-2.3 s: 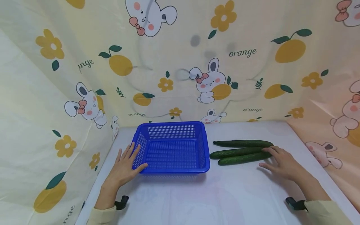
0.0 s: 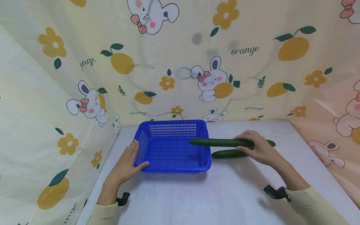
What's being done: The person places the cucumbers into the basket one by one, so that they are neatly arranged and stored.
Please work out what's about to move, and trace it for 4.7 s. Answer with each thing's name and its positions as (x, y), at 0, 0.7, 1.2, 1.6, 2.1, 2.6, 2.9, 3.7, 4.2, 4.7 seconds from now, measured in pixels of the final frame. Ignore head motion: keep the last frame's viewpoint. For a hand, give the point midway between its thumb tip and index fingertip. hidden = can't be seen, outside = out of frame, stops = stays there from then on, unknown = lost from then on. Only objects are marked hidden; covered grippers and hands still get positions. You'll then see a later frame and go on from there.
long green cucumber: (222, 142) (182, 146) (172, 151) (170, 152) (170, 157) (173, 161) stops
right hand: (238, 145) (197, 146) (183, 150) (181, 152) (183, 150) (195, 140) (210, 138) (249, 147) (255, 151) (258, 155)

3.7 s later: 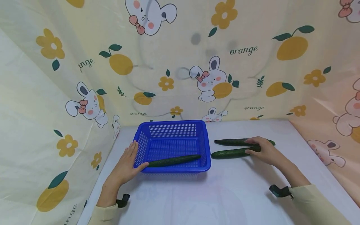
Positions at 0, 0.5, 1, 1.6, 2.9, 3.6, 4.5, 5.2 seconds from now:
long green cucumber: (239, 153) (239, 153) (240, 155) (244, 152) (194, 139) (172, 146) (171, 154) (172, 154)
right hand: (248, 147) (255, 151) (258, 155) (263, 153) (212, 138) (186, 143) (186, 152) (186, 148)

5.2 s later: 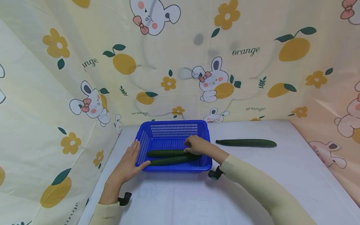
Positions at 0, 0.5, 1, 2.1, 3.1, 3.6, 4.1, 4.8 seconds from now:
long green cucumber: (246, 142) (246, 142) (246, 142) (246, 142) (246, 142) (249, 131) (226, 129) (188, 133)
right hand: (188, 148) (203, 137) (228, 135) (263, 141) (264, 143) (267, 134) (244, 129) (206, 131)

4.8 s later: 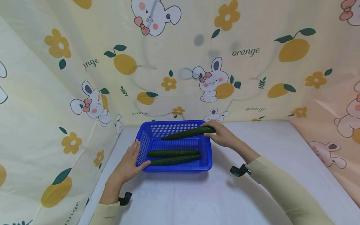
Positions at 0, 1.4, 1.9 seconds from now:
long green cucumber: (188, 133) (172, 145) (172, 146)
right hand: (206, 131) (189, 144) (189, 144)

